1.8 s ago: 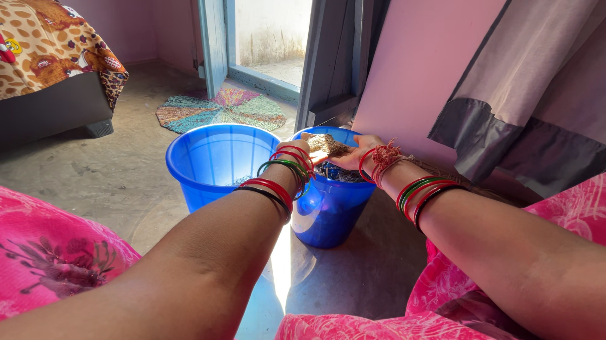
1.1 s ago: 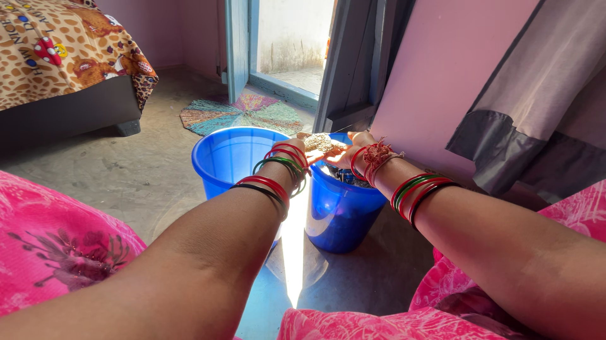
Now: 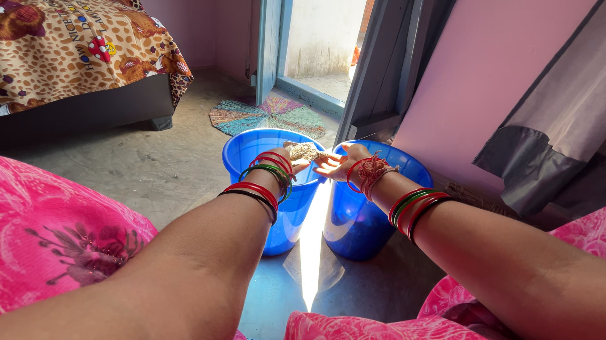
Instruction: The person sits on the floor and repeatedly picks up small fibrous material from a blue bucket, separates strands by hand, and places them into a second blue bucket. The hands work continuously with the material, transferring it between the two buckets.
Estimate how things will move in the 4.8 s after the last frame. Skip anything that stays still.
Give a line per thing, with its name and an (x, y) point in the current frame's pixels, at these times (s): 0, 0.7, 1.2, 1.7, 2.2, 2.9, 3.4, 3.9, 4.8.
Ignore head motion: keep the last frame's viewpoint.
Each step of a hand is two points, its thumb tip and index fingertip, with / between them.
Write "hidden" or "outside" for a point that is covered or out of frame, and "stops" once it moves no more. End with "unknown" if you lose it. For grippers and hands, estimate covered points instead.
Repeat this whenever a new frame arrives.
beige fibrous clump: (303, 151) (288, 145) hidden hidden hidden hidden hidden hidden hidden
left hand: (281, 151)/(280, 159) (276, 151)/(277, 158) (271, 151)/(274, 157) (270, 150)/(273, 156) (277, 142)/(282, 149) (301, 140)/(309, 147) (322, 143)/(327, 151) (343, 151)/(351, 143) (355, 172)/(350, 166)
right hand: (346, 149)/(335, 155) (339, 146)/(323, 155) (339, 145)/(323, 155) (336, 145)/(319, 155) (328, 141)/(322, 145) (343, 139)/(337, 140) (365, 142)/(352, 142) (376, 149)/(361, 153) (361, 171)/(368, 163)

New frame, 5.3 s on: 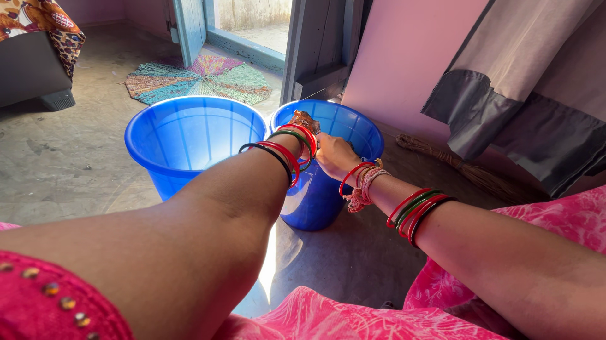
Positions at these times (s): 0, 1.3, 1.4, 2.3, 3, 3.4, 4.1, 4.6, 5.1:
crumpled brown dried leaf-like piece: (305, 122) (312, 119) (310, 116) (318, 115) (316, 118) (316, 120) (309, 116) (305, 113) (278, 113)
left hand: (309, 149)/(305, 144) (292, 152)/(293, 151) (293, 148)/(294, 147) (309, 124)/(311, 114) (309, 130)/(309, 123) (310, 133)/(309, 126) (305, 133)/(303, 131) (302, 129)/(302, 122) (274, 126)/(277, 126)
right hand: (321, 149)/(319, 143) (310, 149)/(319, 141) (310, 145)/(319, 140) (345, 129)/(341, 129) (342, 128)/(337, 127) (338, 131)/(339, 127) (337, 130)/(337, 124) (321, 135)/(321, 128) (291, 134)/(297, 111)

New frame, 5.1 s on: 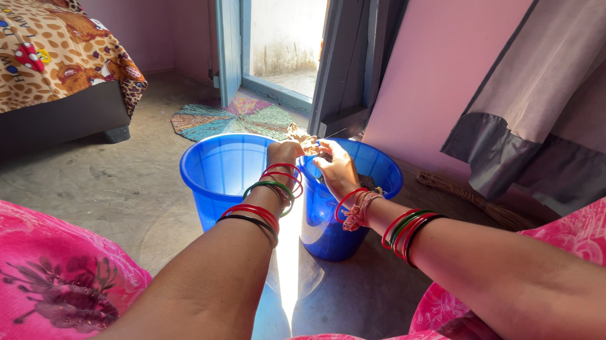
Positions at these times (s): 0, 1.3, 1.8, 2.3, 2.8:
left hand: (300, 151)/(302, 152) (249, 160)/(251, 160) (253, 159)/(248, 162) (280, 158)/(260, 157) (287, 157)/(280, 157)
right hand: (314, 158)/(319, 140) (280, 182)/(278, 161) (281, 180)/(283, 166) (286, 161)/(281, 159) (301, 165)/(300, 165)

